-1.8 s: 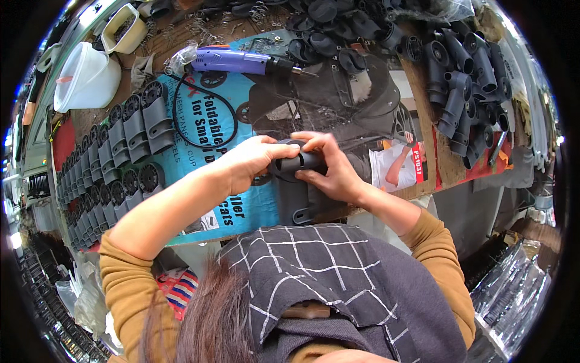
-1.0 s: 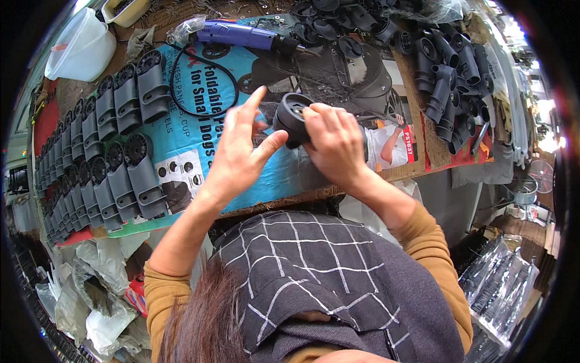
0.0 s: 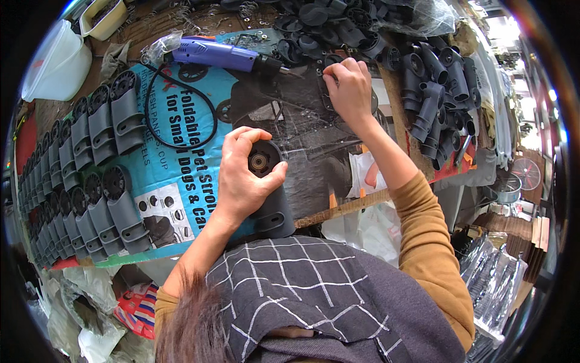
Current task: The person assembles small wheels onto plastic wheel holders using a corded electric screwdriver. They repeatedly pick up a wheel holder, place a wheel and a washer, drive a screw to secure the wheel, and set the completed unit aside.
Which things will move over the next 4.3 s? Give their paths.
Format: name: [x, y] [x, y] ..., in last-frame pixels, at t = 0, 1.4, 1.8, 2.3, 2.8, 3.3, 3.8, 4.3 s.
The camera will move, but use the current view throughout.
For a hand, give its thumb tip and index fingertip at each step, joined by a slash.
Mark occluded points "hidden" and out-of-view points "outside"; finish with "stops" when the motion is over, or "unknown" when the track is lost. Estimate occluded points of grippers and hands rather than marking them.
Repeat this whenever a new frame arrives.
purple corded electric screwdriver: [223, 55] [223, 55] [223, 55] [289, 32] [411, 134] [392, 152] [358, 205] [337, 216]
left hand: [280, 167]/[266, 138] [285, 162]/[262, 136] [280, 160]/[275, 153] [283, 158]/[277, 151] [282, 156]/[276, 148] [282, 156]/[275, 148] [279, 159]/[271, 148] [277, 158]/[272, 141]
right hand: [326, 75]/[328, 74] [338, 84]/[343, 82] [264, 140]/[279, 129] [270, 63]/[298, 17] [478, 160]/[417, 70] [456, 200]/[391, 78] [390, 279]/[350, 100] [361, 297]/[338, 116]

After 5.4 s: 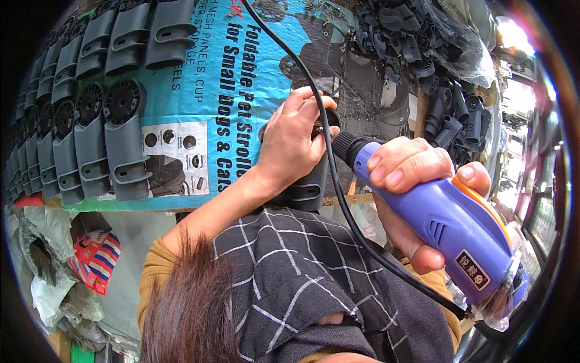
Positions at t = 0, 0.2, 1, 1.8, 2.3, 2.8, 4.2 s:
gray plastic wheel holder: [308, 168] [308, 167] [310, 164] [309, 165] [309, 164] [309, 166] [417, 73]
purple corded electric screwdriver: [435, 216] [434, 218] [465, 206] [459, 211] [440, 212] [435, 201] [369, 30]
left hand: [334, 130]/[330, 105] [334, 130]/[331, 105] [335, 136]/[330, 124] [333, 138]/[330, 131] [321, 135]/[325, 126] [324, 131]/[332, 100] [389, 63]/[379, 26]
right hand: [418, 292]/[481, 173] [418, 294]/[480, 172] [475, 278]/[509, 166] [469, 280]/[500, 166] [441, 278]/[482, 163] [430, 271]/[461, 152] [419, 105]/[406, 98]

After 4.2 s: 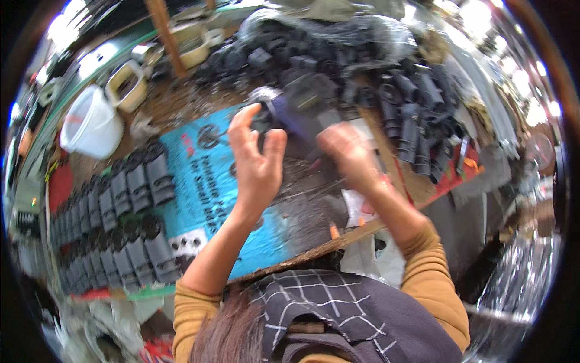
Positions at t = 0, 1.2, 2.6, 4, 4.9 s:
gray plastic wheel holder: [159, 174] [258, 214] [274, 230] [273, 232] [284, 238]
round dark plastic joint cap: hidden hidden [306, 64] [268, 200] [282, 204]
left hand: [269, 132]/[253, 112] [253, 207]/[238, 197] [275, 230]/[248, 197] [277, 223]/[251, 189] [284, 188]/[276, 199]
right hand: [331, 133]/[327, 134] [213, 115]/[219, 101] [305, 65]/[311, 56] [281, 207]/[269, 187] [286, 213]/[280, 191]

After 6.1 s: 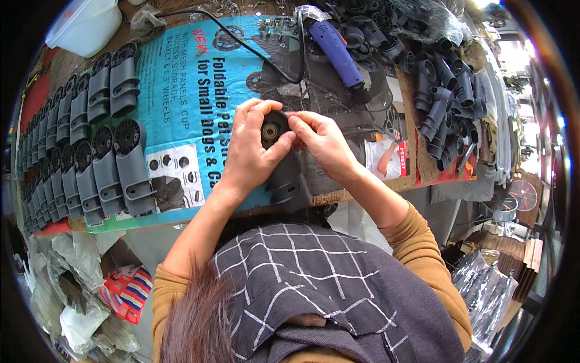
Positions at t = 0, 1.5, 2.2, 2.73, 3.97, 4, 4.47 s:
purple corded electric screwdriver: [337, 54] [337, 54] [337, 54] [337, 54] [424, 115] [422, 115] [401, 124]
left hand: [289, 136]/[275, 107] [295, 140]/[277, 107] [297, 137]/[276, 109] [294, 136]/[281, 115] [295, 137]/[288, 135] stops
right hand: [289, 120]/[282, 117] [308, 75]/[313, 75] [304, 46]/[304, 42] [306, 96]/[311, 97] [486, 142]/[444, 64] [487, 145]/[442, 64] [470, 167]/[415, 61]

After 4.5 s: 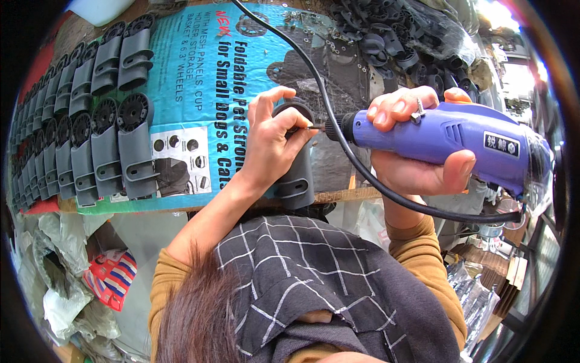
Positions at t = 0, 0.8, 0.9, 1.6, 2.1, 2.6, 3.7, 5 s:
gray plastic wheel holder: [295, 162] [295, 163] [294, 163] [296, 159] [361, 80] hidden hidden hidden
gray plastic wheel holder: [136, 53] [136, 53] [136, 53] [136, 53] [136, 53] [136, 51] [270, 120] [286, 144]
purple corded electric screwdriver: [437, 136] [383, 137] [369, 130] [366, 20] [343, 29] stops
left hand: [312, 134]/[303, 128] [305, 127]/[300, 98] [308, 127]/[298, 98] [308, 123]/[296, 100] [370, 40]/[355, 13] [148, 76]/[128, 53] [281, 119]/[245, 78] [291, 144]/[263, 93]
right hand: [483, 181]/[448, 81] [422, 210]/[396, 73] [418, 207]/[388, 70] [353, 4]/[364, 1] [365, 81]/[358, 74] [460, 48]/[459, 47] [280, 8]/[276, 4] outside

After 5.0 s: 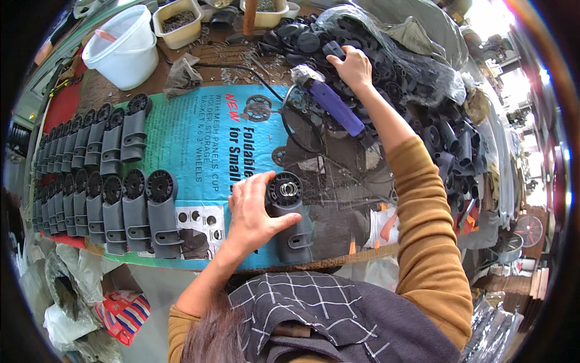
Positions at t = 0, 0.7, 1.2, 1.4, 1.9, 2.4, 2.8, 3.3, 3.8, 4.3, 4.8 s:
gray plastic wheel holder: [291, 218] [293, 228] [291, 219] [289, 220] [292, 222] [296, 227] [304, 237] [298, 215] [304, 218] [293, 226] [291, 224]
round dark plastic joint cap: [333, 51] [307, 169] [305, 182] [289, 186] [287, 186] [301, 191] [306, 206] hidden hidden hidden hidden
left hand: [295, 218]/[270, 173] [307, 196]/[288, 153] [293, 215]/[270, 168] [291, 209]/[271, 169] [283, 202]/[271, 181] [305, 174]/[294, 181] [306, 218]/[298, 187] [295, 200]/[271, 167] [310, 204]/[294, 171] [303, 205]/[297, 179] [305, 205]/[294, 177]
right hand: [328, 55]/[344, 52] [316, 192]/[317, 164] [316, 196]/[315, 172] [298, 195]/[290, 174] [292, 199]/[285, 178] [302, 202]/[303, 176] [306, 238]/[294, 198] [292, 216]/[291, 199] [304, 181]/[297, 177] [303, 186]/[296, 183] [333, 125]/[336, 124]

